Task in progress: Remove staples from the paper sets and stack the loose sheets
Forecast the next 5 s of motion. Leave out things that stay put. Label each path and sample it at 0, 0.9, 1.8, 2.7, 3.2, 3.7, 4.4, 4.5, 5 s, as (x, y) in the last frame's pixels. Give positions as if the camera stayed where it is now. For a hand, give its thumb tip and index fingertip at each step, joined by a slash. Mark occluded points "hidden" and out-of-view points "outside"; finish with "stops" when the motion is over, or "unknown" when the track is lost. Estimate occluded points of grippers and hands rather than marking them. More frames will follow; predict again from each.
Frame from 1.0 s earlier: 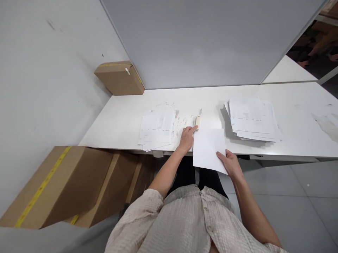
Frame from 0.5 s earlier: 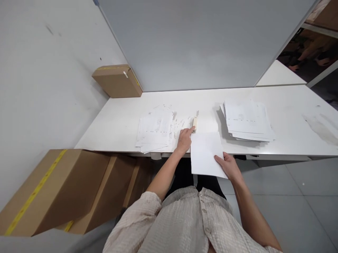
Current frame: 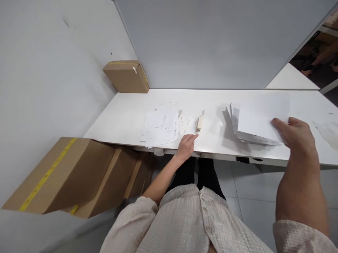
white paper set: (262, 118) (253, 121) stops
white paper set: (161, 126) (162, 125) (196, 160) (199, 153) (198, 155) (198, 154) (209, 152) stops
left hand: (191, 140)/(198, 134) (159, 137)/(163, 134) (176, 146)/(183, 145) (184, 142)/(190, 142) (184, 142)/(190, 141) (186, 141)/(191, 140) (192, 130)/(197, 122) (190, 131)/(197, 124) (189, 133)/(199, 126)
right hand: (273, 120)/(275, 122) (202, 153)/(202, 145) (210, 153)/(211, 158) (211, 150)/(213, 156) (211, 150)/(212, 150) (211, 154)/(213, 160) (218, 150)/(217, 153) (219, 150)/(218, 151) (218, 148)/(218, 149)

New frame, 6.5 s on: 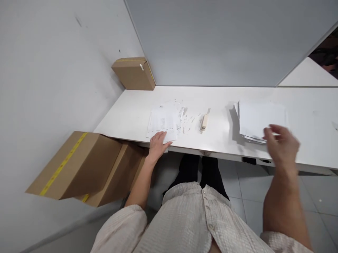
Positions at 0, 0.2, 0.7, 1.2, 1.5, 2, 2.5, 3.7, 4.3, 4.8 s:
white paper set: (163, 124) (163, 124) (164, 124) (175, 137) (184, 174) (188, 171) (188, 155) (201, 150) (203, 143) (203, 140)
left hand: (171, 141)/(167, 132) (170, 142)/(169, 137) (169, 137)/(167, 139) (171, 156)/(179, 154) (164, 148)/(165, 144) (156, 138)/(158, 138) (160, 136)/(158, 137) (187, 138)/(190, 138) (187, 138)/(190, 133) (187, 135)/(190, 130)
right hand: (268, 130)/(268, 125) (219, 147)/(218, 144) (206, 153)/(205, 151) (195, 157)/(198, 141) (201, 170)/(191, 169) (203, 168)/(194, 167) (204, 156)/(199, 157) (210, 149)/(211, 145) (218, 146)/(218, 143) (219, 142)/(219, 139)

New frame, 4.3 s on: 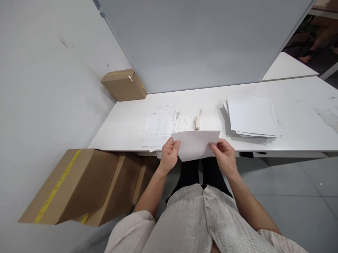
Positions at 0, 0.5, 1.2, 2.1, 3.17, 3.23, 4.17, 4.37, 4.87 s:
white paper set: (196, 144) (196, 142) (209, 152) (209, 147) (250, 115) stops
white paper set: (157, 130) (157, 130) (157, 130) (157, 130) (157, 130) (157, 130) (158, 127) (159, 127) (172, 154)
left hand: (180, 142)/(182, 136) (180, 139)/(183, 133) (192, 130)/(196, 125) (189, 133)/(198, 127) (175, 145)/(174, 139) (170, 146)/(166, 139) (157, 141)/(158, 139) (154, 141)/(155, 138) (161, 172)/(169, 171)
right hand: (211, 145)/(211, 142) (212, 141)/(211, 138) (219, 154)/(220, 156) (219, 150)/(222, 152) (274, 117)/(277, 114) (267, 121)/(269, 118) (202, 152)/(200, 150) (198, 149)/(196, 145) (180, 170)/(175, 167)

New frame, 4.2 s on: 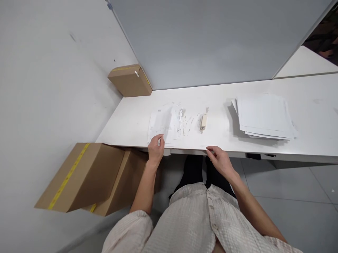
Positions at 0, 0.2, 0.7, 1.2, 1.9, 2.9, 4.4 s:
white paper set: (164, 124) (165, 124) (179, 153) (189, 168) (181, 147) (208, 140) (216, 149)
left hand: (162, 138)/(163, 136) (160, 138)/(161, 135) (167, 170)/(175, 170) (162, 143)/(167, 137) (173, 144)/(175, 148) (190, 134)/(191, 133) (197, 130)/(202, 122)
right hand: (208, 151)/(206, 149) (204, 148)/(202, 144) (185, 169)/(181, 166) (203, 169)/(198, 173) (200, 151)/(196, 152) (226, 139)/(226, 136) (225, 152)/(223, 151)

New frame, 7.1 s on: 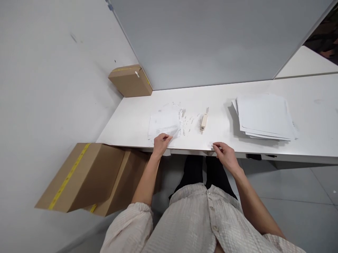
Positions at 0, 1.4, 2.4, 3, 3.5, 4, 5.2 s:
white paper set: (166, 128) (194, 169) (205, 144) (209, 133) (206, 137) (213, 156) (213, 148)
left hand: (171, 136)/(170, 138) (168, 139)/(170, 138) (188, 140)/(189, 133) (197, 131)/(197, 128) (191, 135)/(193, 131) (193, 136)/(194, 129) (195, 131)/(203, 125)
right hand: (214, 146)/(213, 145) (204, 168)/(200, 171) (216, 141)/(217, 137) (216, 134)/(216, 133) (217, 145)/(215, 142) (224, 161)/(222, 159) (223, 152)/(222, 151)

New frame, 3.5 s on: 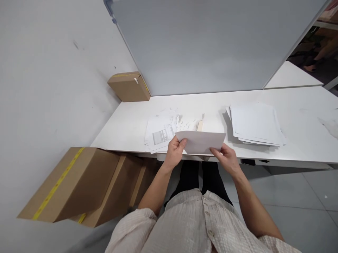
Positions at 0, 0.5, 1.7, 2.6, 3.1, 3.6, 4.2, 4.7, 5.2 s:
white paper set: (201, 142) (209, 161) (209, 153) (264, 116) (253, 123) stops
paper set with printed table: (162, 136) (162, 136) (162, 136) (162, 136) (162, 136) (165, 135) (177, 149) (203, 150) (204, 163)
left hand: (186, 140)/(188, 136) (189, 141)/(190, 134) (191, 136)/(199, 130) (185, 145)/(188, 139) (170, 145)/(169, 141) (164, 142)/(164, 142) (155, 143)/(155, 132) (173, 147)/(177, 146) (182, 149)/(189, 150)
right hand: (212, 150)/(210, 147) (219, 166)/(217, 164) (218, 157)/(217, 156) (276, 120)/(284, 124) (233, 142)/(235, 138) (199, 154)/(197, 150) (192, 149)/(189, 149) (231, 146)/(229, 147) (216, 150)/(219, 156)

